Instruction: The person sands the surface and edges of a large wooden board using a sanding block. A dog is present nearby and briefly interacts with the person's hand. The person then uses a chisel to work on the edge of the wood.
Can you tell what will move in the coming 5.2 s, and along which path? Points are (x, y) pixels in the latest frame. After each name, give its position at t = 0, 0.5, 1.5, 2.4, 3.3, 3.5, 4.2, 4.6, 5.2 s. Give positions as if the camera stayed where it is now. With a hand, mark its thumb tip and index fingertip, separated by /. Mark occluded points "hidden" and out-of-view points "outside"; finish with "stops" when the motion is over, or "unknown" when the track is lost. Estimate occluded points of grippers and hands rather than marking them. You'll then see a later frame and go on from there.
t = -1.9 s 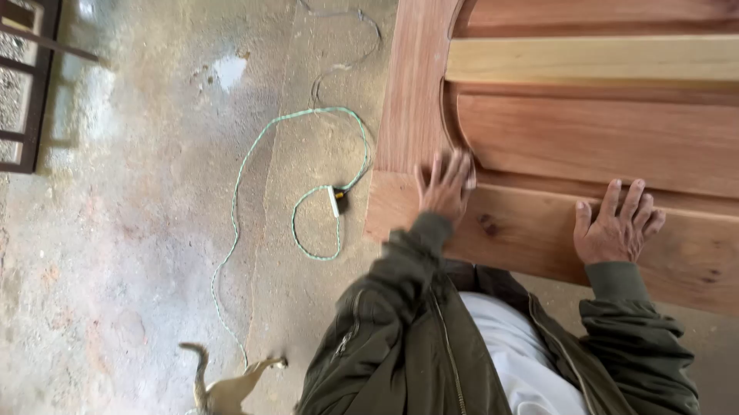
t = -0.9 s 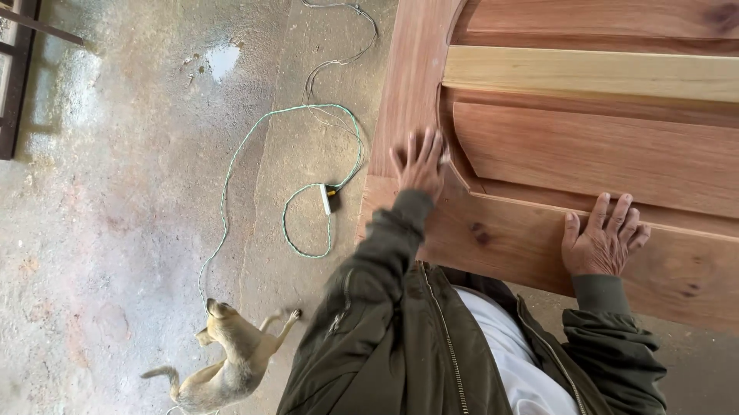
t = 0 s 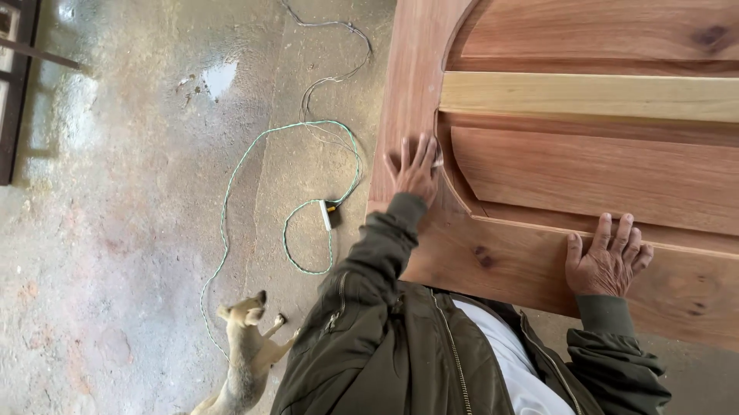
small folded sandpaper pad: (435, 157) (431, 209) (422, 189) (412, 132) (390, 183) (406, 111) (432, 62) (419, 124) (433, 203)
left hand: (440, 164)/(434, 138) (431, 220)/(429, 191) (423, 198)/(420, 167) (415, 139)/(408, 114) (391, 195)/(388, 167) (407, 115)/(402, 90) (433, 71)/(430, 44) (416, 132)/(421, 99) (435, 215)/(436, 184)
right hand: (572, 238)/(607, 217) (575, 235)/(610, 216) (575, 235)/(610, 217) (573, 234)/(610, 214) (572, 230)/(606, 213) (571, 232)/(603, 212) (574, 218)/(616, 204) stops

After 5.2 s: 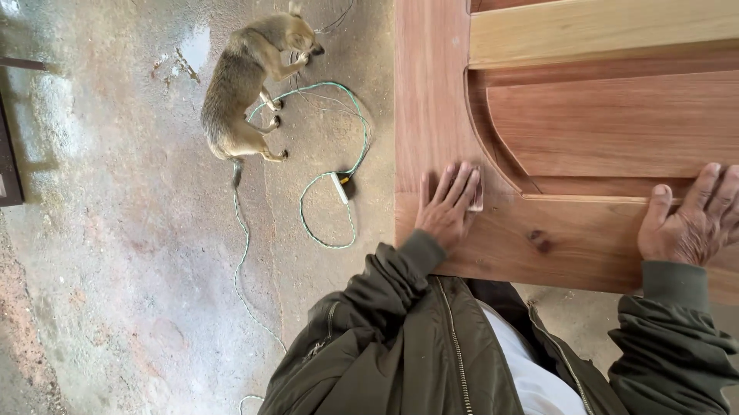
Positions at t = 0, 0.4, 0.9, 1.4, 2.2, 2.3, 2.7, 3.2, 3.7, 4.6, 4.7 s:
small folded sandpaper pad: (475, 195) (474, 159) (493, 206) (510, 217) (477, 236) (475, 228) (464, 215) (460, 186) (444, 211) (425, 209) (421, 186)
left hand: (478, 209)/(476, 172) (478, 165)/(469, 132) (496, 214)/(489, 180) (512, 228)/(508, 198) (484, 243)/(472, 213) (483, 237)/(473, 205) (470, 225)/(461, 196) (466, 195)/(454, 168) (448, 218)/(438, 193) (427, 214)/(417, 190) (427, 199)/(415, 176)
right hand: (662, 187)/(716, 166) (660, 193)/(714, 172) stops

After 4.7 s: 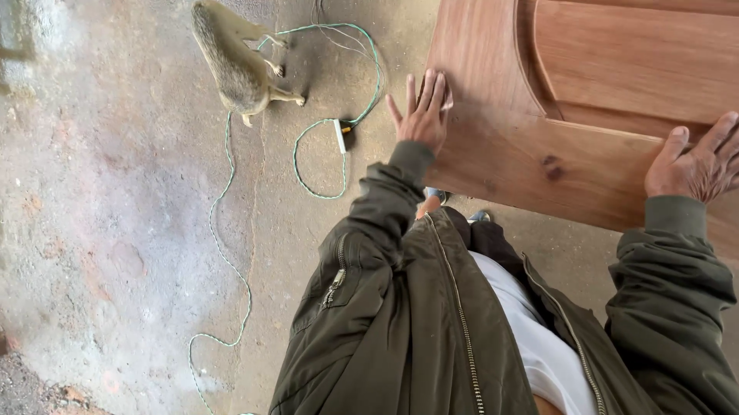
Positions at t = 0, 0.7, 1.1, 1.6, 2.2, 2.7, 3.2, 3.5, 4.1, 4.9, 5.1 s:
small folded sandpaper pad: (445, 97) (439, 89) (449, 86) (462, 130) (494, 138) (523, 136) (535, 139) (540, 129) (537, 115) (527, 96) (512, 145)
left hand: (447, 114)/(442, 83) (440, 102)/(434, 71) (449, 99)/(447, 67) (460, 141)/(461, 105) (493, 154)/(498, 115) (520, 147)/(531, 113) (531, 151)/(543, 117) (538, 138)/(547, 105) (536, 131)/(543, 96) (534, 110)/(530, 75) (515, 153)/(516, 119)

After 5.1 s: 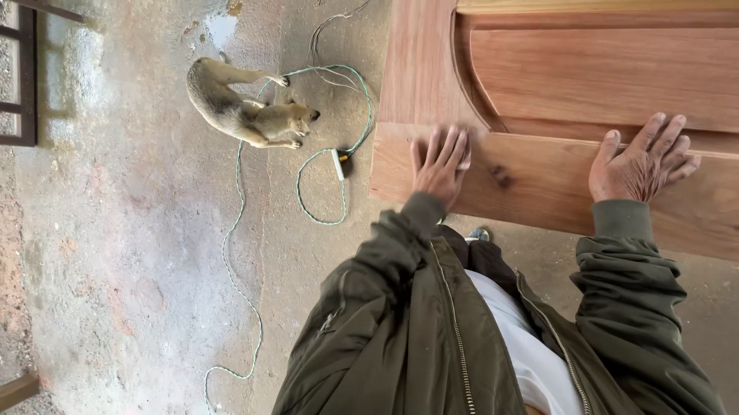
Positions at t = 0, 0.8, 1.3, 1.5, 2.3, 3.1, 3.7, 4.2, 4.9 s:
small folded sandpaper pad: (463, 157) (453, 47) (436, 73) outside (417, 112) (423, 194) (397, 141) (447, 151) (375, 133)
left hand: (467, 164)/(463, 133) (457, 59)/(453, 22) (439, 89)/(440, 48) outside (422, 126)/(420, 90) (421, 174)/(423, 194) (423, 170)/(403, 146) (401, 171)/(366, 177) (399, 174)/(366, 178)
right hand: (615, 134)/(663, 117) (610, 134)/(657, 115) (614, 130)/(661, 109) (612, 129)/(662, 105) (615, 136)/(660, 115) (427, 197)/(428, 184) (417, 145)/(394, 142) (462, 156)/(444, 154) (389, 136)/(369, 139)

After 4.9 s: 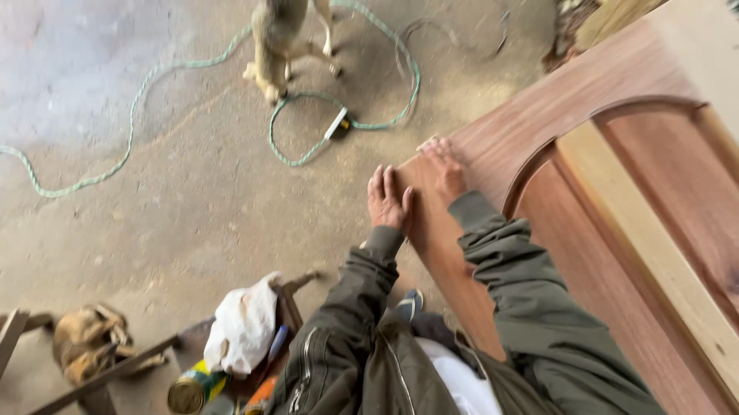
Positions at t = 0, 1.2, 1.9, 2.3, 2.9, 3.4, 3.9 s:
small folded sandpaper pad: (432, 148) (435, 166) (425, 155) (456, 221) (442, 211) (461, 249) (419, 189)
left hand: (413, 192)/(389, 168) (397, 175)/(392, 174) (398, 173)/(393, 171) (396, 174)/(393, 171) (394, 174)/(393, 170) (385, 174)/(383, 175) (383, 173)/(387, 171)
right hand: (437, 161)/(424, 147) (435, 184)/(426, 170) (426, 168)/(419, 158) (464, 235)/(452, 223) (453, 227)/(439, 214) (475, 269)/(461, 254) (428, 203)/(416, 191)

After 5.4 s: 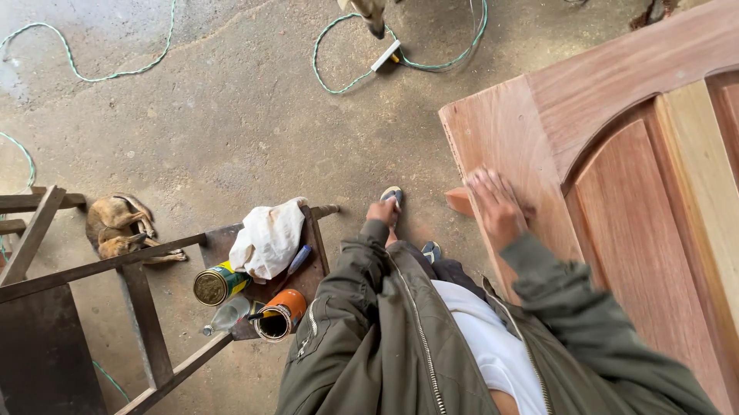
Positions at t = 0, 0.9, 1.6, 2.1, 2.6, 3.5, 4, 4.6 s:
small folded sandpaper pad: (476, 180) (456, 148) (483, 165) (487, 151) (497, 135) (517, 115) (527, 196) (496, 203)
left hand: (398, 207)/(398, 208) (390, 218)/(388, 218) (387, 220)/(386, 222) (390, 217)/(389, 225) (390, 214)/(385, 218) (401, 222)/(398, 223) stops
right hand: (474, 193)/(470, 178) (455, 165)/(452, 150) (477, 186)/(478, 167) (494, 168)/(484, 151) (496, 149)/(490, 136) (517, 127)/(512, 116) (530, 213)/(524, 199) (501, 223)/(494, 207)

